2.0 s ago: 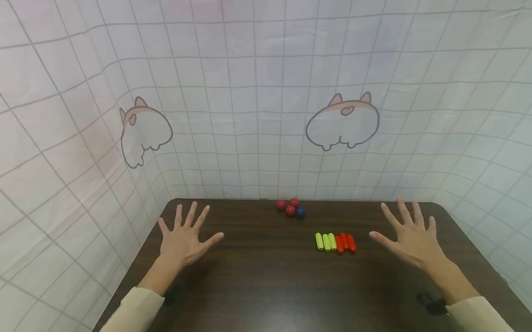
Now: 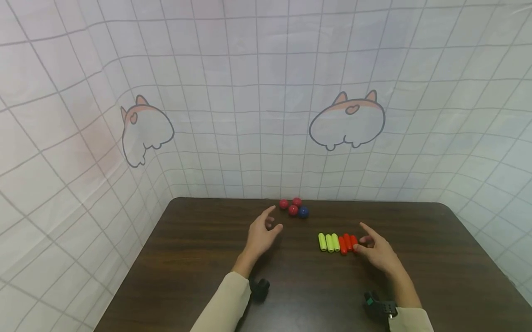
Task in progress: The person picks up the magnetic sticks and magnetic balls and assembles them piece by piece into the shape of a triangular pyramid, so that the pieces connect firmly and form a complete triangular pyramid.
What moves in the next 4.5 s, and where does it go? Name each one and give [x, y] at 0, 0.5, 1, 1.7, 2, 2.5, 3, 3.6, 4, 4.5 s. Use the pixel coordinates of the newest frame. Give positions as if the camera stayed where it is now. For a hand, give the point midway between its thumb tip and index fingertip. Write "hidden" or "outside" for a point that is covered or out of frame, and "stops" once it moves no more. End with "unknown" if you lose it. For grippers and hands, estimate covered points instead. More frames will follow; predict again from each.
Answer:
red magnetic stick: [354, 243] [358, 241] [364, 241] [365, 239] [366, 238] [363, 238] [353, 237] [325, 238] [310, 239] [306, 243]
red magnetic ball: [283, 204] [283, 204] [283, 204] [284, 203] [284, 203] [280, 209] [279, 223] [281, 234] [284, 236] [287, 238]
left hand: [277, 214] [278, 210] [279, 205] [284, 202] [284, 203] [282, 208] [280, 221] [282, 232] [284, 233] [288, 238]
right hand: [353, 232] [359, 232] [360, 238] [360, 237] [360, 236] [358, 235] [349, 235] [322, 236] [308, 237] [303, 241]

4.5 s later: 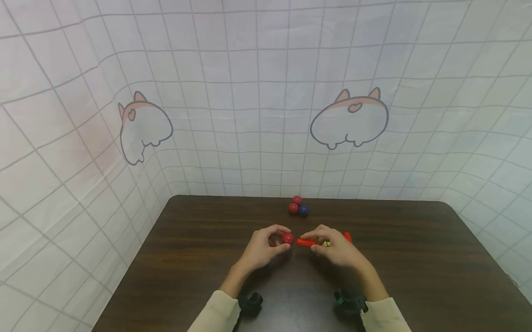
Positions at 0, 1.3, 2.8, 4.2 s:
red magnetic stick: [307, 243] [300, 244] [281, 240] [281, 240]
red magnetic ball: [288, 238] [285, 244] [268, 243] [267, 242]
left hand: [289, 237] [288, 242] [272, 241] [272, 240]
right hand: [303, 240] [301, 241] [319, 227] [303, 207]

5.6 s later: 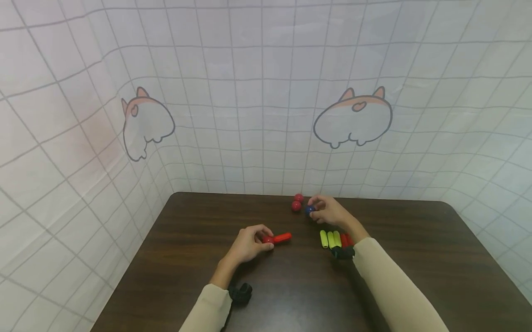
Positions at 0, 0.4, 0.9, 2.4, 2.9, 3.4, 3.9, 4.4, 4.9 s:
blue magnetic ball: [310, 210] [308, 217] [302, 230] [296, 235] [297, 235] [295, 234] [291, 232] stops
right hand: [307, 208] [304, 215] [299, 228] [294, 233] [295, 232] [296, 232] [307, 222] [338, 216] [346, 226]

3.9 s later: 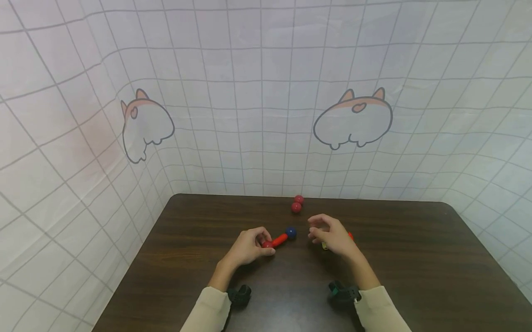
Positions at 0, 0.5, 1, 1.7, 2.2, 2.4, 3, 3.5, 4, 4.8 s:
red magnetic ball: [267, 245] [268, 246] [269, 250] [270, 255] stops
red magnetic stick: [351, 236] [351, 236] [351, 236] [352, 240] [355, 240] [355, 239] [358, 236] [349, 233] [329, 236] [299, 237]
right hand: [307, 223] [338, 217] [347, 228] [349, 236] [351, 235] [350, 235] [353, 231] [344, 230] [326, 233] [298, 234]

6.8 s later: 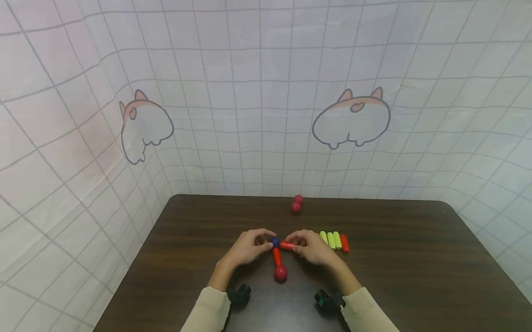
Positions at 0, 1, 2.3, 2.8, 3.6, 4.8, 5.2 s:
red magnetic ball: [296, 207] [296, 207] [296, 207] [296, 207] [296, 207] [297, 218] [298, 219]
right hand: [287, 242] [288, 244] [320, 221] [325, 218] [296, 204] [294, 218] [294, 219]

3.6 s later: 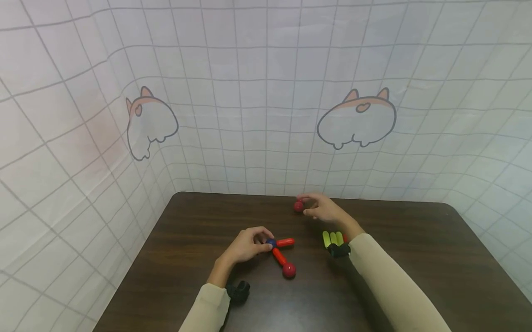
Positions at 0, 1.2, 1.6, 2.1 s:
red magnetic ball: [298, 207] [300, 218] [302, 218] [306, 226]
right hand: [299, 204] [297, 218] [297, 218] [300, 226]

